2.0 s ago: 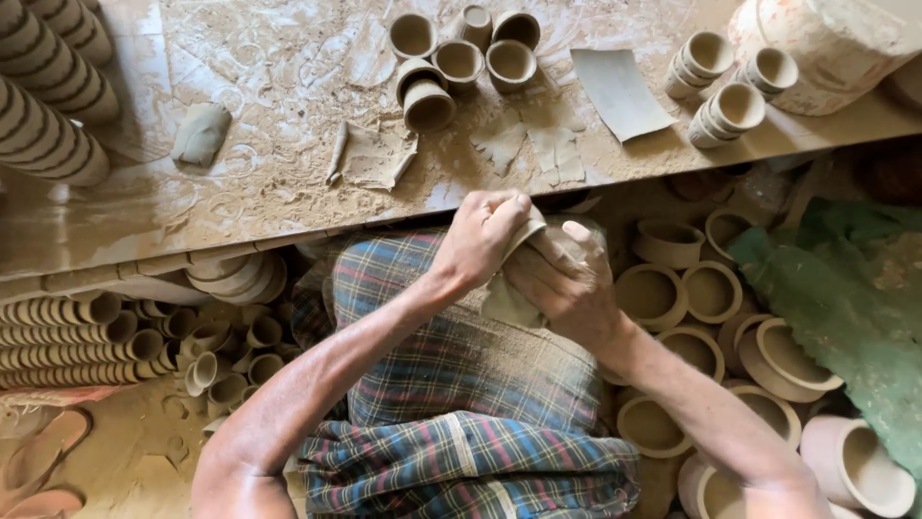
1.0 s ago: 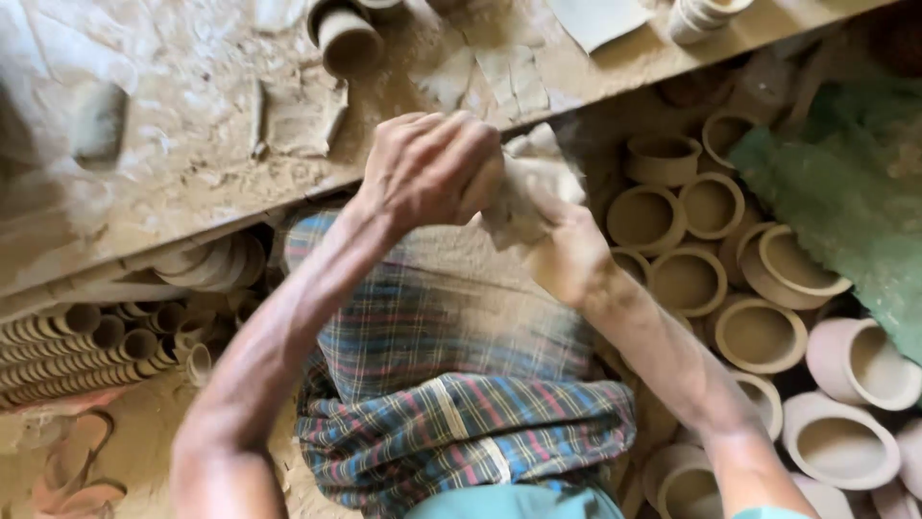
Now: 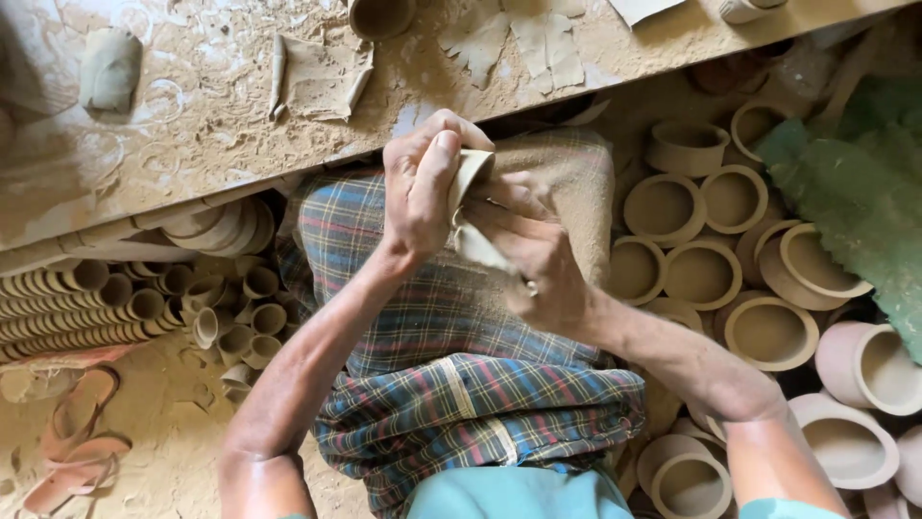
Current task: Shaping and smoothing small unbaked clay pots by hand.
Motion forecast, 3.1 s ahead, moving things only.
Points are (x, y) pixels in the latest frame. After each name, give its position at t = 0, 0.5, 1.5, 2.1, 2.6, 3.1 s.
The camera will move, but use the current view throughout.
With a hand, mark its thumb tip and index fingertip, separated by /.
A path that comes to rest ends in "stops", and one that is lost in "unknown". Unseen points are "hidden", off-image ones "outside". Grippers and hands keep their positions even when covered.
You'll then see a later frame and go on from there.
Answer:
small unbaked clay cup: (464, 182) (486, 175) (459, 163) (479, 174) (489, 159) (489, 165)
worn, torn piece of sandpaper: (481, 238) (486, 252) (503, 238) (533, 187) (499, 209) (547, 184)
left hand: (450, 137)/(482, 158) (471, 121)/(506, 158) (436, 104)/(476, 125) (480, 139)/(493, 139) (485, 120)/(503, 145) (503, 136)/(494, 135)
right hand: (484, 245)/(463, 209) (470, 234)/(470, 195) (487, 210)/(489, 178) (492, 244)/(475, 227) (474, 223)/(471, 205) (564, 172)/(529, 142)

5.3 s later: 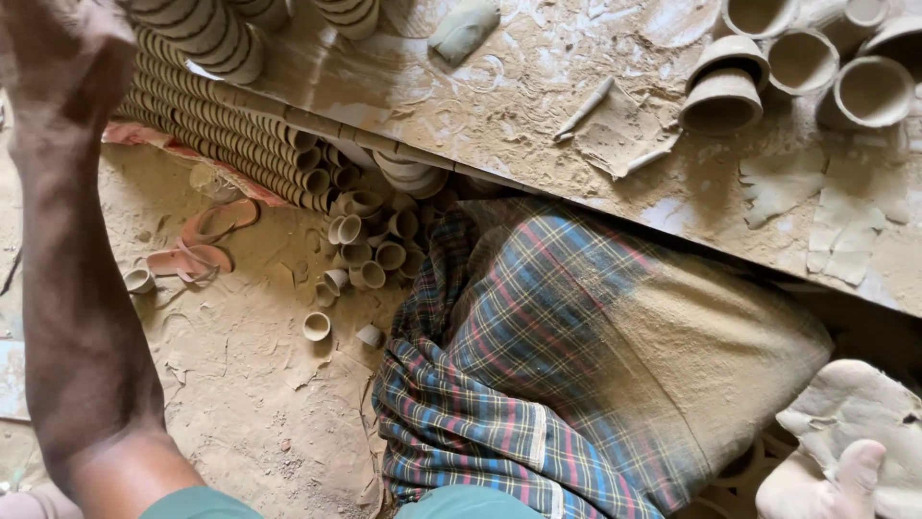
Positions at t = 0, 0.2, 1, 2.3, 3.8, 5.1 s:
small ribbed unbaked clay cup: (720, 104) (720, 104) (744, 128) (671, 367) (765, 408) (769, 356)
worn, torn piece of sandpaper: (857, 421) (894, 459) (873, 476) (836, 482) (815, 433) (830, 452)
right hand: (850, 510)/(892, 464) (876, 466)/outside (862, 487)/(893, 463) (814, 493)/(855, 469) (873, 467)/(804, 381) outside/(897, 457)

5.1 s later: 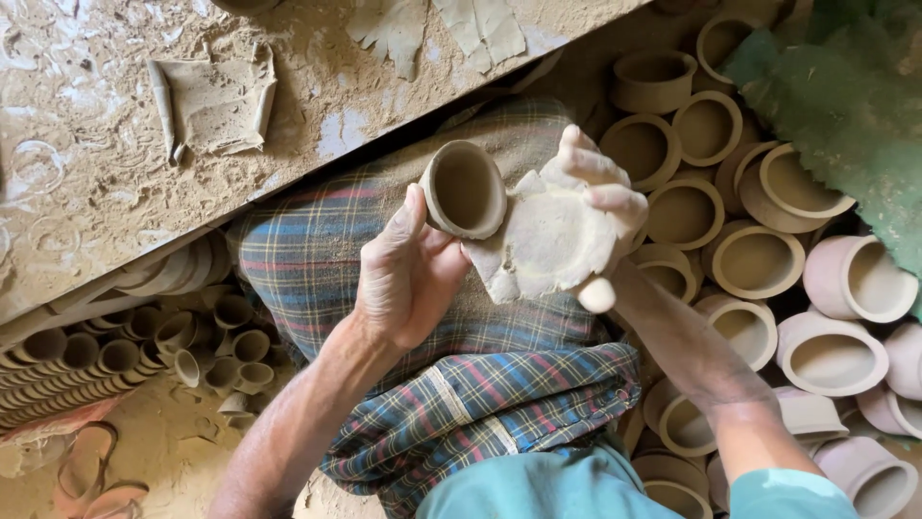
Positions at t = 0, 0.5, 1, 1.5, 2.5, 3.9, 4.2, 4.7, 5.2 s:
small ribbed unbaked clay cup: (464, 190) (474, 208) (491, 222) (539, 223) (520, 226) hidden (518, 203) (504, 200) (490, 198)
worn, torn piece of sandpaper: (547, 235) (546, 230) (581, 228) (584, 224) (550, 221) (494, 247) (547, 188) (480, 248) (497, 196)
left hand: (412, 191)/(462, 168) (429, 217)/(476, 177) (505, 269)/(477, 191) (545, 270)/(534, 195) (505, 212)/(495, 184) (500, 153)/(505, 164) (505, 208)/(498, 144) (479, 148)/(480, 128) (494, 209)/(474, 170)
right hand: (580, 308)/(582, 194) (576, 209)/(580, 208) (618, 153)/(604, 185) (569, 144)/(559, 190) (556, 167)/(513, 175) (500, 215)/(476, 187) (521, 129)/(478, 153) (485, 220)/(474, 192) (436, 130)/(408, 149)

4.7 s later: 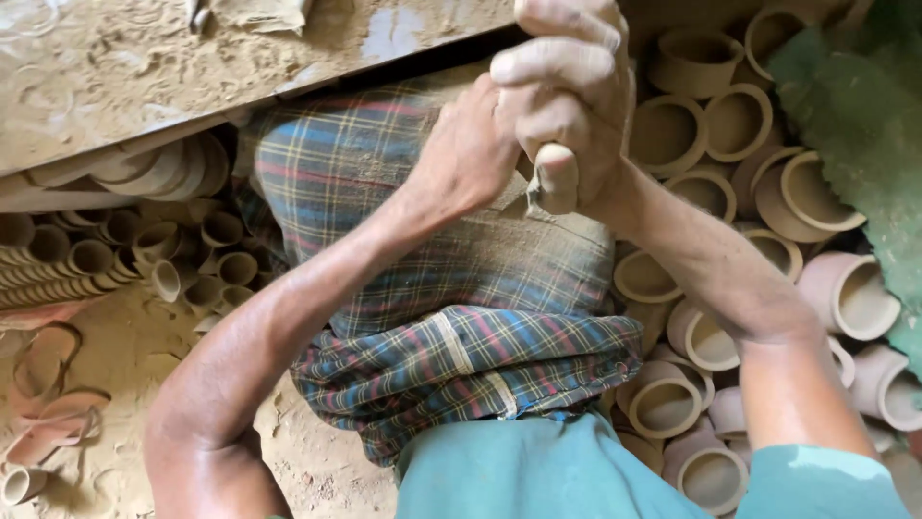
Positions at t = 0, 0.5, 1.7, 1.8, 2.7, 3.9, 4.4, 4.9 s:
small ribbed unbaked clay cup: (549, 154) (533, 149) hidden hidden (444, 134) (535, 182) (541, 168) (524, 184)
worn, torn piece of sandpaper: (533, 195) (553, 143) (479, 191) (465, 239) (552, 147) (565, 168) (568, 174) (544, 189)
left hand: (529, 93)/(530, 73) (539, 161)/(519, 117) (488, 154)/(491, 131) (523, 176)/(515, 143) (406, 82)/(465, 122) (539, 207)/(524, 149) (534, 215)/(542, 120) (529, 177)/(529, 190)
right hand: (550, 161)/(534, 132) (502, 53)/(462, 74) (483, 121)/(472, 90) (477, 142)/(465, 107) (558, 48)/(541, 91) (525, 183)/(520, 128) (570, 51)/(548, 119) (493, 200)/(514, 157)

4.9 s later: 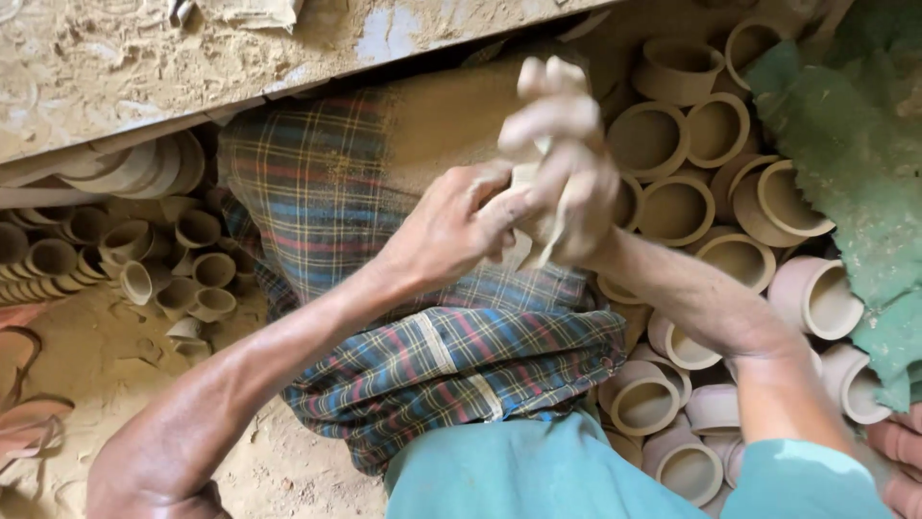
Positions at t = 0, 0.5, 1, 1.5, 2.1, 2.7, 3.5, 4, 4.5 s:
small ribbed unbaked clay cup: (527, 199) (559, 200) (536, 165) (512, 128) (467, 120) (547, 158) (562, 161) (557, 186) (567, 181)
worn, torn piece of sandpaper: (553, 209) (583, 204) (554, 242) (592, 161) (607, 147) (609, 141) (603, 162) (582, 164) (590, 165)
left hand: (534, 194)/(531, 205) (512, 213)/(559, 168) (546, 188)/(538, 212) (455, 148)/(541, 133) (445, 153)/(469, 85) (557, 205)/(536, 113) (573, 191)/(547, 120) (508, 214)/(561, 160) (568, 199)/(569, 182)
right hand: (503, 217)/(524, 175) (584, 89)/(562, 148) (602, 163)/(573, 148) (623, 40)/(595, 106) (682, 35)/(636, 100) (621, 133)/(554, 72) (634, 146)/(579, 87) (609, 154)/(561, 107) (622, 189)/(596, 106)

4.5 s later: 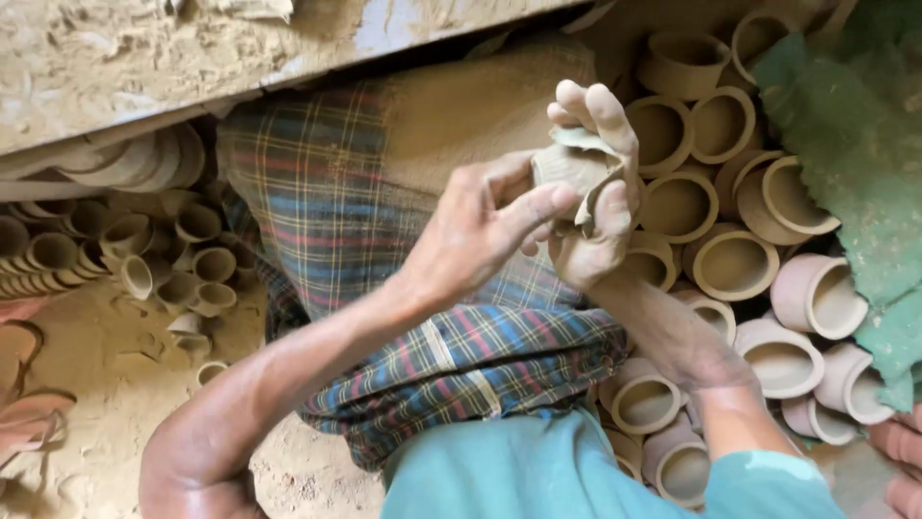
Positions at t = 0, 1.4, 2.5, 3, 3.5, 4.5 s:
small ribbed unbaked clay cup: (568, 177) (571, 177) (582, 178) (574, 184) (557, 185) (548, 160)
worn, torn piece of sandpaper: (591, 161) (594, 169) (602, 163) (600, 171) (577, 174) (570, 144)
left hand: (568, 196)/(569, 178) (564, 226)/(550, 146) (577, 222)/(567, 133) (574, 215)/(548, 136) (503, 204)/(576, 187) (503, 203)/(569, 170)
right hand: (623, 186)/(598, 101) (622, 167)/(574, 112) (631, 170)/(605, 96) (636, 179)/(608, 104) (573, 144)/(518, 101) (578, 106)/(508, 82)

